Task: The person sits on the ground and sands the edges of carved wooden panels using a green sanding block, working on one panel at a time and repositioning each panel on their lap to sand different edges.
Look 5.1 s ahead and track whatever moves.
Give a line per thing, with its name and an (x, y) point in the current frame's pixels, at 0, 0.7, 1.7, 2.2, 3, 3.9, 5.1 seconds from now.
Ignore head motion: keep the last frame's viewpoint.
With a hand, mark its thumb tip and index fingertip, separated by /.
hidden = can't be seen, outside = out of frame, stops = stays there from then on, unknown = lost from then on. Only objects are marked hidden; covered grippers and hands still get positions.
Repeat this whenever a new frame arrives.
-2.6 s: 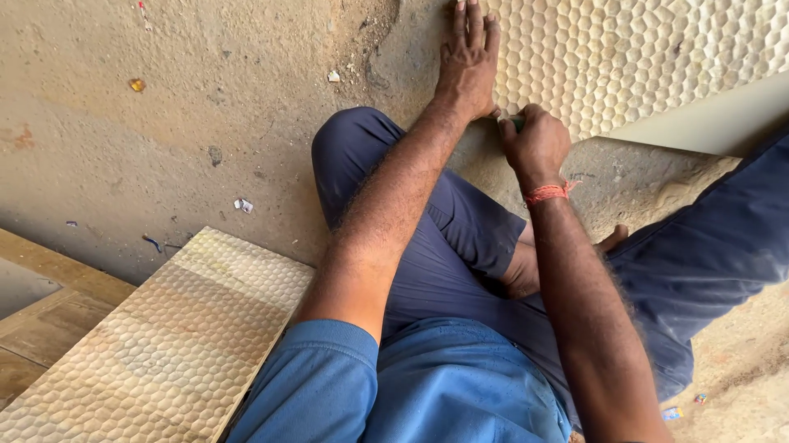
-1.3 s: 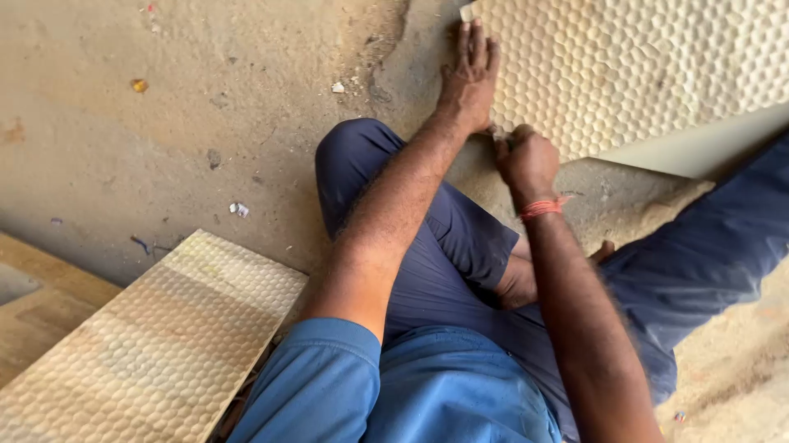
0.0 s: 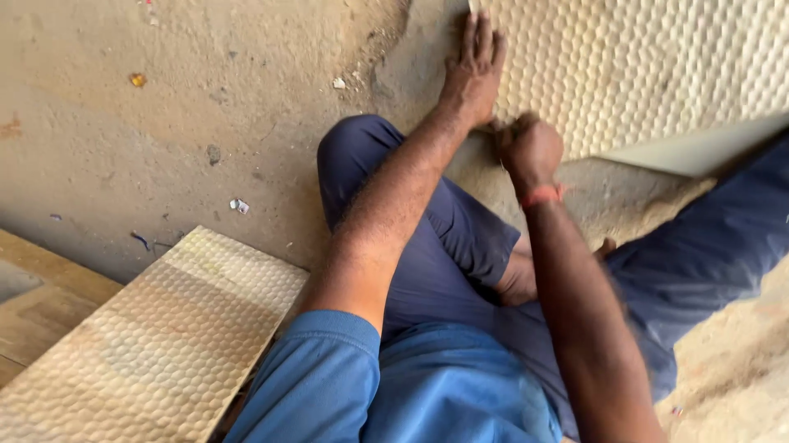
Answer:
green sanding tool: (508, 130) (515, 171) (507, 144) (505, 143) (506, 145) (505, 141) (510, 154)
left hand: (486, 102)/(498, 28) (493, 124)/(496, 22) (491, 122)/(496, 22) (490, 125)/(495, 25) (492, 125)/(496, 26) (490, 118)/(499, 19) (487, 118)/(497, 19)
right hand: (498, 130)/(515, 133) (501, 148)/(516, 149) (495, 139)/(510, 142) (493, 143)/(509, 147) (495, 140)/(510, 144) (494, 135)/(508, 139) (496, 148)/(513, 150)

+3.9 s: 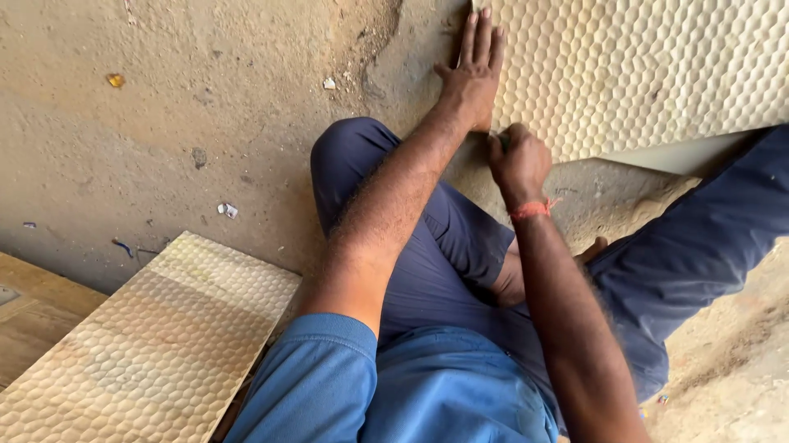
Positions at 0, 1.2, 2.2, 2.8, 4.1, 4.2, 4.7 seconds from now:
green sanding tool: (503, 143) (508, 156) (502, 149) (508, 145) (536, 187) (535, 186) (527, 199)
honeycomb-carved wooden panel: (631, 64) (632, 57) (636, 59) (635, 57) (650, 61) (651, 59) (643, 65)
left hand: (488, 120)/(499, 21) (485, 120)/(497, 21) (485, 124)/(497, 23) (488, 120)/(498, 24) (507, 153)/(508, 57) (498, 150)/(507, 60) (481, 126)/(507, 59)
right hand: (492, 137)/(506, 141) (494, 150)/(511, 153) (493, 147)/(508, 148) (500, 145)/(515, 150) (515, 168)/(560, 155) (516, 165)/(557, 157) (517, 166)/(524, 160)

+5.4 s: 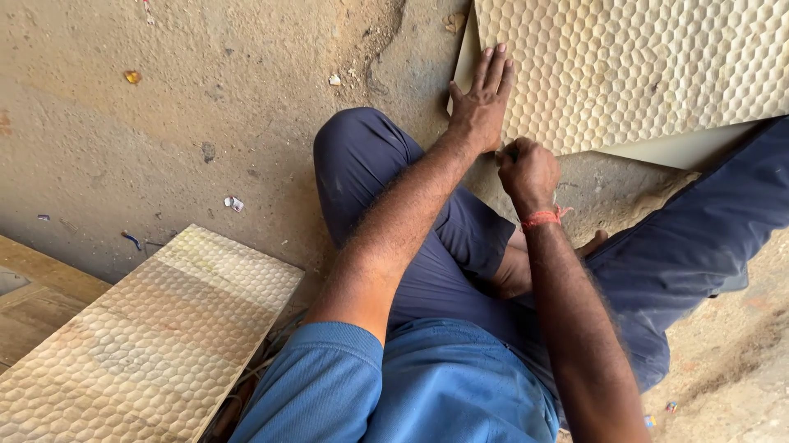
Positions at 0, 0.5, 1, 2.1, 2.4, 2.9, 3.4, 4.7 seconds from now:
left hand: (498, 141)/(509, 55) (498, 142)/(508, 57) (499, 140)/(508, 59) (504, 132)/(515, 50) (494, 131)/(511, 56) (490, 120)/(512, 54) stops

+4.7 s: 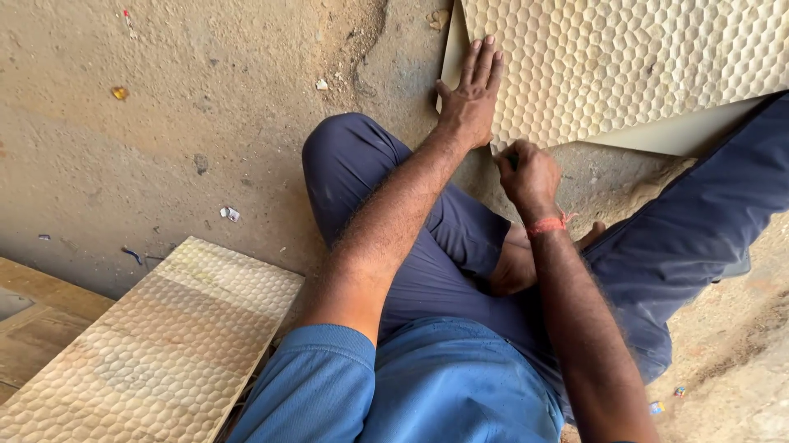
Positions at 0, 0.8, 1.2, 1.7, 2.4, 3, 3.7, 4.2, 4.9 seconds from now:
green sanding tool: (510, 161) (506, 163) (513, 161) (509, 161) hidden hidden hidden (511, 162) (508, 144)
left hand: (482, 124)/(500, 52) (481, 122)/(500, 51) (480, 122)/(500, 52) (479, 118)/(498, 51) (482, 123)/(500, 53) (484, 123)/(498, 53) (480, 126)/(499, 54) (481, 126)/(501, 54) (476, 109)/(501, 54)
right hand: (496, 161)/(507, 159) (496, 159)/(506, 161) (500, 159)/(510, 159) (500, 154)/(510, 156) (504, 149)/(513, 156) (503, 156)/(511, 158) (503, 165)/(512, 167) (499, 153)/(509, 157) (495, 143)/(506, 144)

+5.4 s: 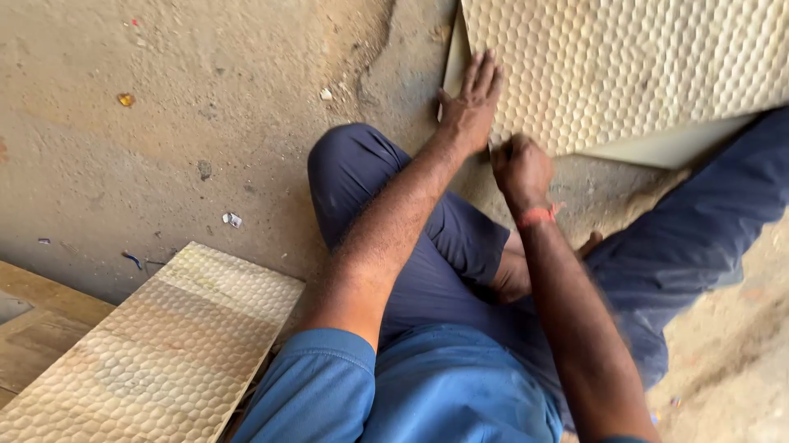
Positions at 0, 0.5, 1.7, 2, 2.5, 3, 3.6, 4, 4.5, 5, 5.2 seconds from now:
green sanding tool: hidden hidden hidden hidden hidden hidden (531, 204) (526, 197) (511, 157) stops
left hand: (481, 126)/(500, 67) (477, 128)/(502, 72) (490, 128)/(505, 65) (486, 128)/(506, 65) (483, 125)/(506, 68) (484, 129)/(506, 67) (502, 141)/(502, 64) (484, 135)/(505, 63) (493, 147)/(505, 65) stops
right hand: (496, 150)/(508, 154) (500, 152)/(510, 152) (501, 135)/(511, 139) (500, 138)/(511, 140) (500, 136)/(511, 139) (501, 139)/(511, 142) (520, 171)/(534, 171) (516, 165)/(527, 165) (508, 154)/(518, 155) stops

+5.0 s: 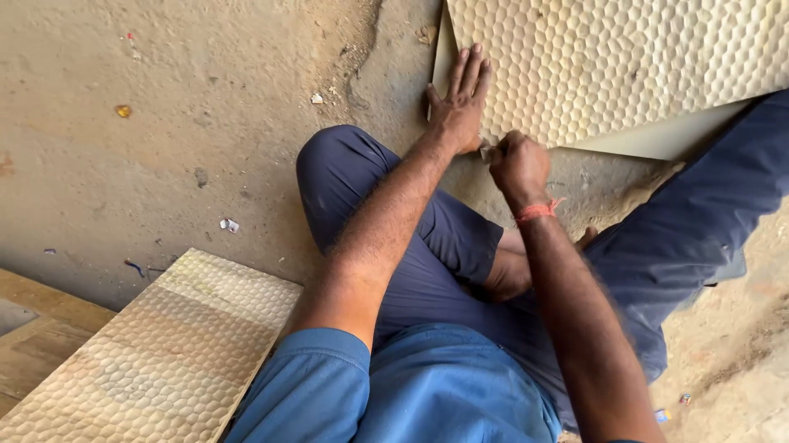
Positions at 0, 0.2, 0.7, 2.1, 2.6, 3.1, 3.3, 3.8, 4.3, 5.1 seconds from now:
green sanding tool: (496, 150) (495, 149) (511, 190) (549, 199) (549, 191) (535, 186) (546, 184) (535, 200) (549, 187) (567, 186)
honeycomb-carved wooden panel: (618, 57) (618, 55) (617, 47) (627, 49) (606, 32) (610, 26) (628, 27) (627, 27) (627, 22) (623, 47)
left hand: (478, 135)/(486, 55) (480, 139)/(485, 56) (482, 143)/(485, 55) (492, 147)/(485, 77) (499, 153)/(497, 76) (482, 139)/(484, 68) (483, 142)/(488, 69) (487, 146)/(491, 69) (487, 143)/(493, 70) (488, 152)/(496, 74)
right hand: (494, 145)/(503, 146) (492, 148)/(502, 150) (497, 155)/(510, 156) (498, 184)/(497, 160) (505, 183)/(511, 167) (492, 181)/(495, 165) (494, 176)/(490, 150) (498, 176)/(492, 147) (502, 176)/(493, 150) (517, 184)/(504, 178)

